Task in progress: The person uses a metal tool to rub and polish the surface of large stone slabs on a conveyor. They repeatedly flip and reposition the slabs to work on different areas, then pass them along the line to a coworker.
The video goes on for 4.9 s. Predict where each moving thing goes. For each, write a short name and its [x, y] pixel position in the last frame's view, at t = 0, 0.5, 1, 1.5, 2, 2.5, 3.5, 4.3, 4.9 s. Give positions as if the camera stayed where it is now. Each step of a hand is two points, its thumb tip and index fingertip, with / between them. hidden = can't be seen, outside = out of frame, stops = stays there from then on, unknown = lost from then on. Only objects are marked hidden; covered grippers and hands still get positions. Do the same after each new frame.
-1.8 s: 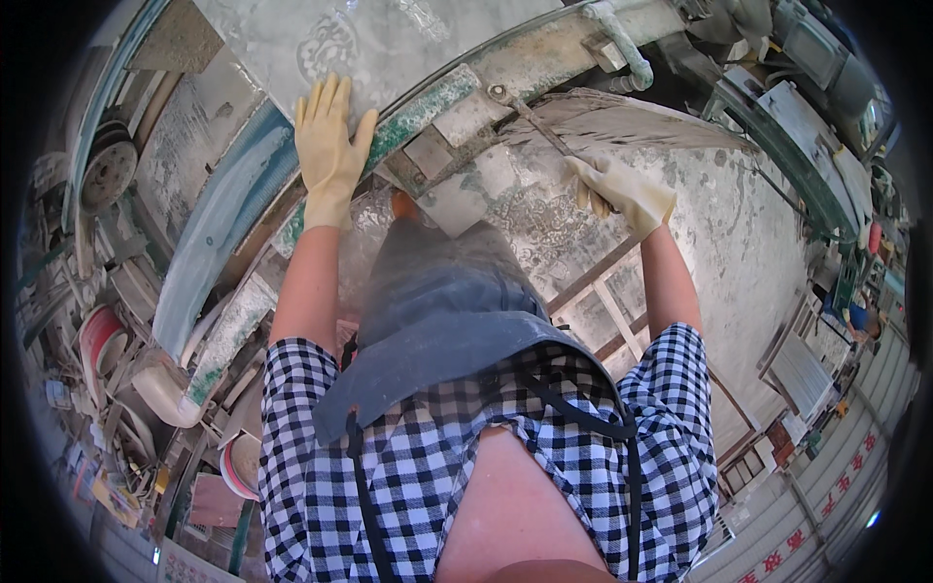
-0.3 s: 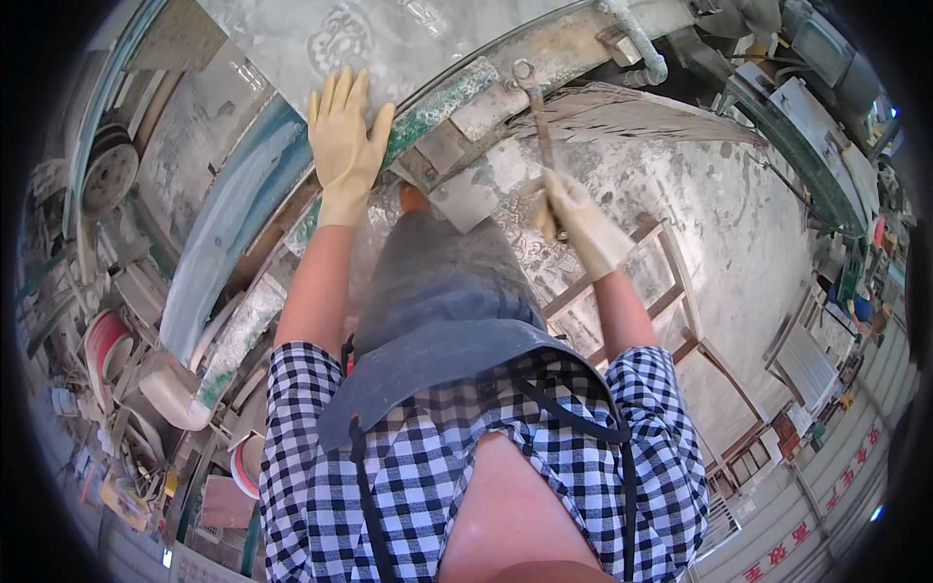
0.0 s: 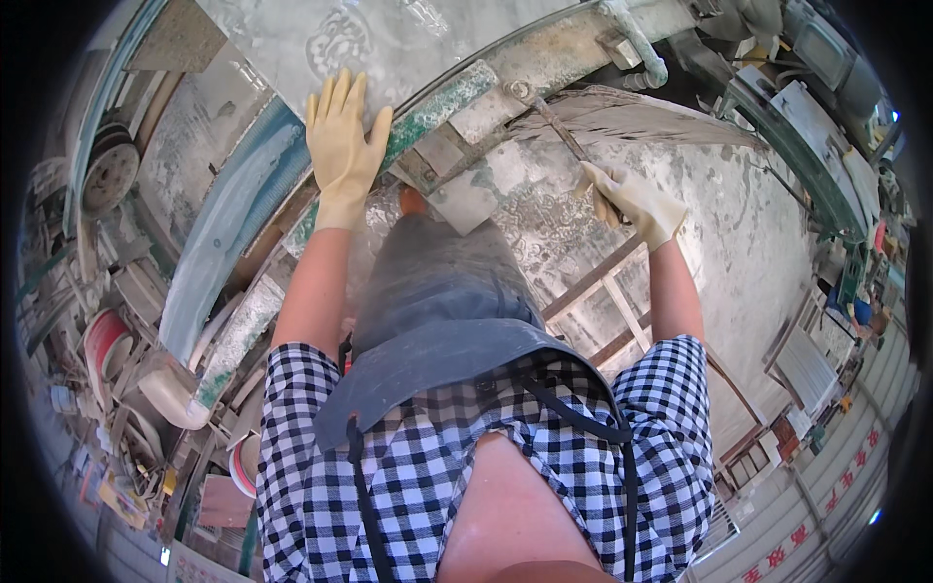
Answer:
metal ring wrench: [570, 143] [586, 121] [582, 123] [523, 156] [563, 136] [547, 149] [579, 132] [548, 138] [583, 125]
right hand: [583, 163]/[582, 194] [601, 133]/[618, 164] [595, 129]/[608, 161] [530, 178]/[522, 200] [583, 158]/[580, 189] [555, 158]/[535, 190] [596, 147]/[601, 175] [551, 168]/[527, 199] [598, 135]/[610, 162]

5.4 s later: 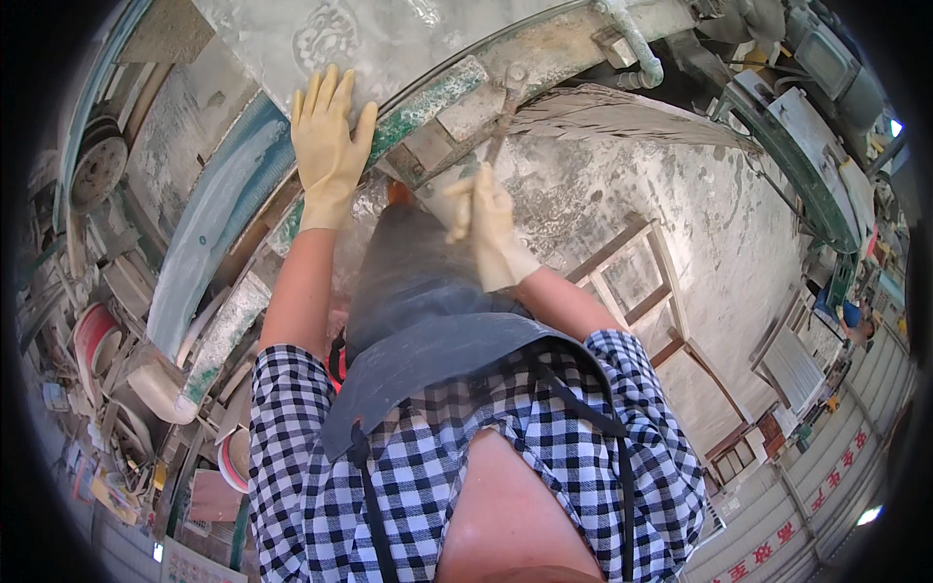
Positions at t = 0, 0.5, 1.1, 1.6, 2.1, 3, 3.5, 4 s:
metal ring wrench: [494, 146] [559, 147] [580, 111] [494, 154] [470, 145] [558, 141] [576, 118] [562, 131]
right hand: [486, 164]/[450, 189] [577, 165]/[576, 195] [595, 116]/[614, 149] [485, 169]/[456, 200] [461, 152]/[422, 179] [577, 156]/[573, 185] [589, 126]/[602, 162] [577, 146]/[589, 176]

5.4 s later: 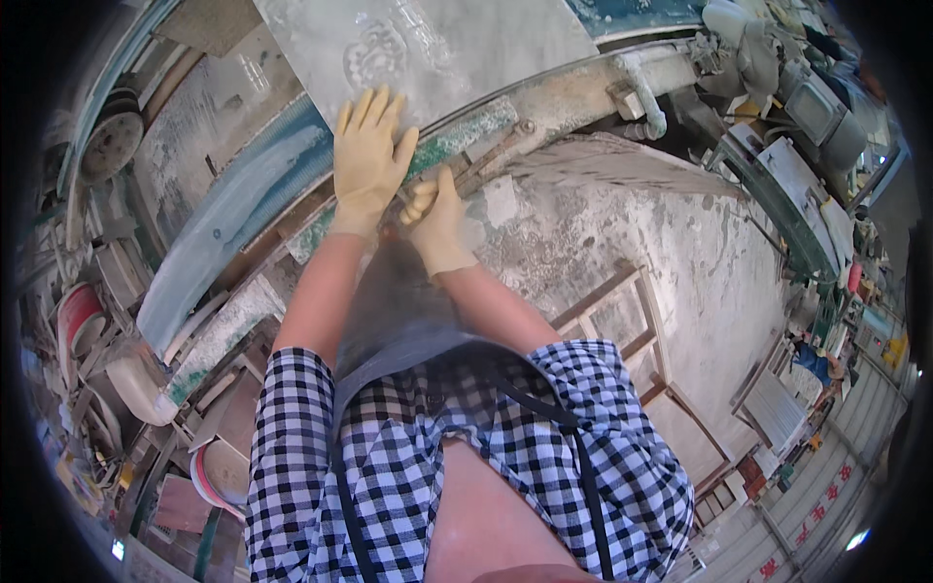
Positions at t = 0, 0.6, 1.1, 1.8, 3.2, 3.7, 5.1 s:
metal ring wrench: [472, 169] [477, 175] [570, 207] [588, 163] [563, 192] [543, 195] [485, 192]
right hand: [447, 166]/[425, 190] [461, 155]/[432, 175] [578, 229]/[564, 244] [600, 175]/[611, 201] [564, 210]/[565, 234] [534, 238]/[523, 261] [465, 196]/[441, 220]

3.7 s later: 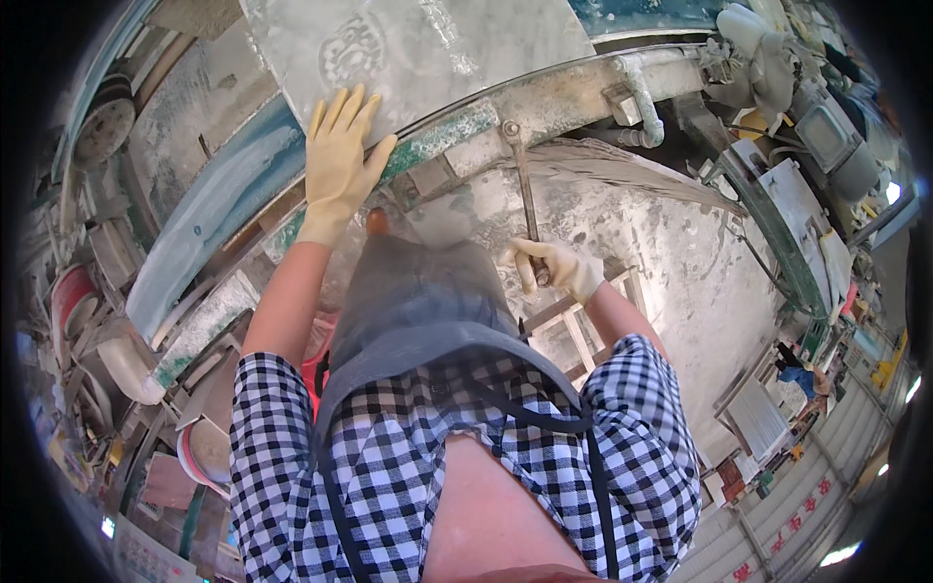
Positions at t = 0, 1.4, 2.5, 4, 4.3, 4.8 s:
metal ring wrench: [526, 198] [466, 193] [483, 189] [572, 161] [571, 159] [575, 154]
right hand: [513, 242]/[501, 264] [444, 196]/[419, 219] [469, 197]/[439, 222] [585, 171]/[594, 199] [587, 176]/[591, 193] [588, 169]/[607, 186]

